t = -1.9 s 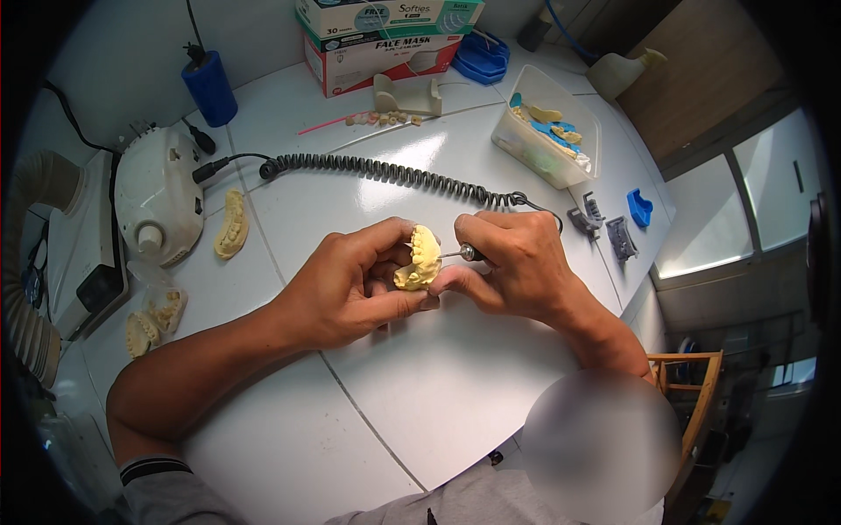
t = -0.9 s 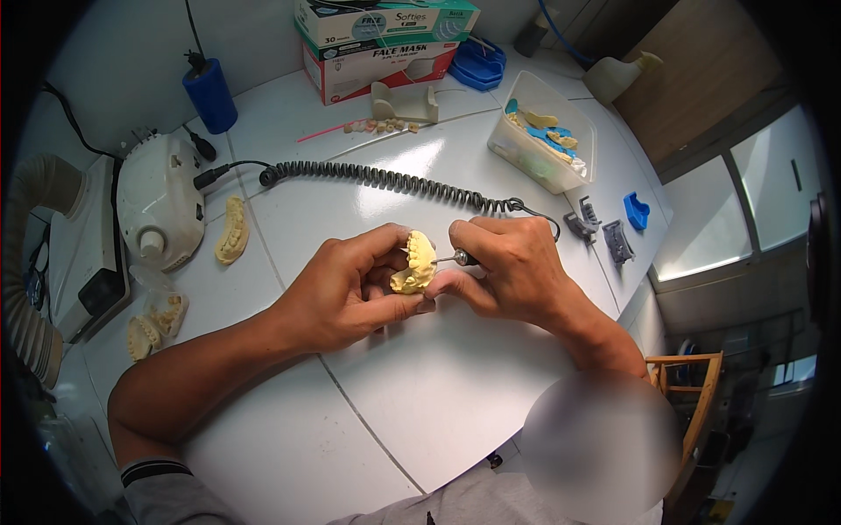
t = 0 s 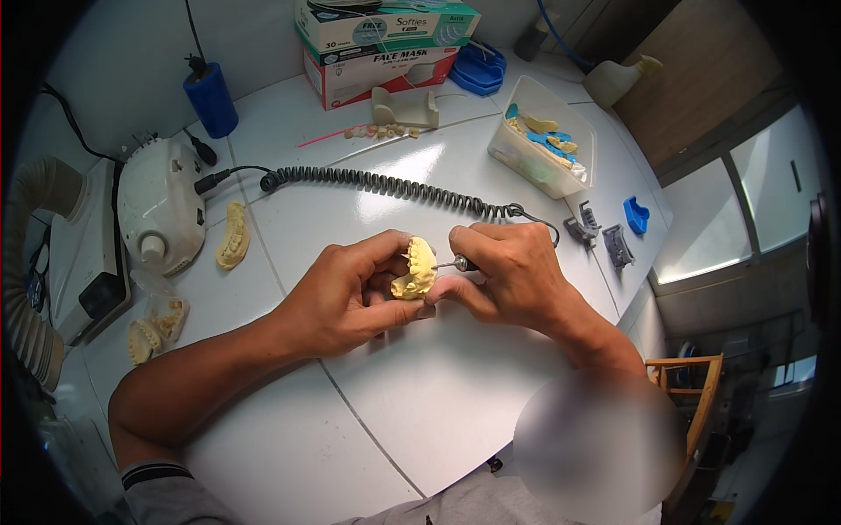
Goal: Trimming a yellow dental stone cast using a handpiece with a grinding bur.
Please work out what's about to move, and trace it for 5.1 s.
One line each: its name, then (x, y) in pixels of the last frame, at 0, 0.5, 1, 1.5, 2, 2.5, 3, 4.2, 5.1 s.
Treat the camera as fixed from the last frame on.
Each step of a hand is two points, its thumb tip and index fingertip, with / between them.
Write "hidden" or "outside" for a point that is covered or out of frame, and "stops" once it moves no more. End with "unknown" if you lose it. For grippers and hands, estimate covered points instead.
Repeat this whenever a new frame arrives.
yellow dental stone cast: (418, 270) (420, 271) (420, 273) (415, 269) (398, 242) (382, 246) (391, 237) (410, 266) (412, 259)
dental handpiece with grinding bur and coiled cord: (465, 262) (467, 261) (466, 253) (494, 191) (474, 188) (476, 190) (475, 185) (455, 253) (458, 249)
left hand: (415, 309)/(425, 265) (415, 311)/(427, 263) (413, 312)/(428, 265) (402, 299)/(443, 249) (410, 279)/(419, 225) (369, 264)/(387, 222) (385, 263)/(401, 225) (428, 299)/(433, 265) (429, 295)/(433, 264)
right hand: (427, 296)/(470, 262) (423, 294)/(473, 265) (425, 297)/(473, 257) (465, 194)/(496, 199) (450, 181)/(477, 189) (448, 188)/(476, 194) (451, 191)/(473, 183) (408, 305)/(460, 249) (412, 295)/(464, 247)

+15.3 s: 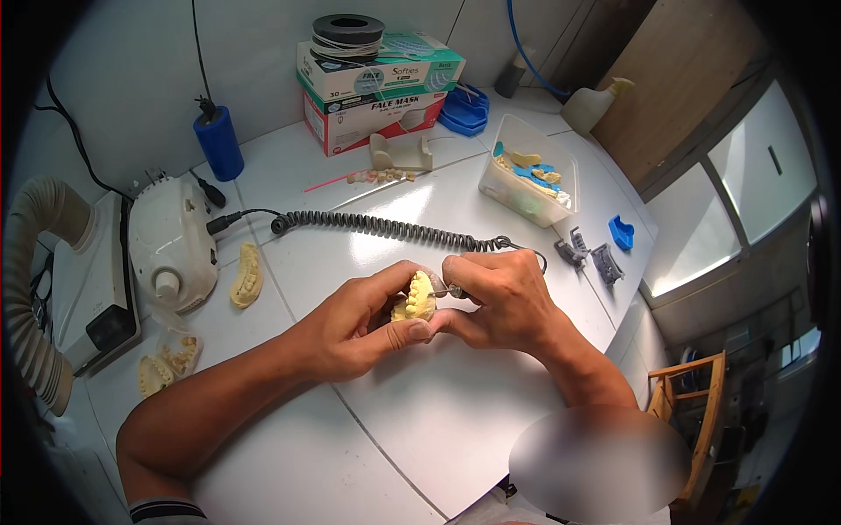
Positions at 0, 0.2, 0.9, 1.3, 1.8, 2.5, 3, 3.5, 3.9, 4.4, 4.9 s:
yellow dental stone cast: (418, 298) (418, 298) (418, 297) (419, 297) (420, 300) (421, 299) (419, 297) (419, 297) (418, 295) (420, 280) (422, 276)
dental handpiece with grinding bur and coiled cord: (457, 290) (457, 291) (458, 290) (459, 291) (459, 290) (459, 289) (460, 282) (459, 289) (459, 297) (468, 277) (472, 273)
left hand: (434, 334)/(439, 297) (435, 334)/(439, 297) (434, 334)/(439, 297) (436, 333)/(440, 295) (435, 335)/(440, 297) (435, 335)/(439, 298) (434, 333)/(438, 298) (433, 332)/(438, 294) (434, 330)/(435, 298) (429, 319)/(433, 257) (432, 315)/(431, 242)
right hand: (418, 328)/(463, 289) (418, 327)/(463, 290) (419, 327)/(464, 291) (418, 328)/(464, 290) (419, 328)/(466, 288) (419, 333)/(469, 289) (418, 325)/(467, 283) (420, 324)/(460, 289) (421, 324)/(461, 290) (416, 330)/(476, 281) (422, 320)/(479, 276)

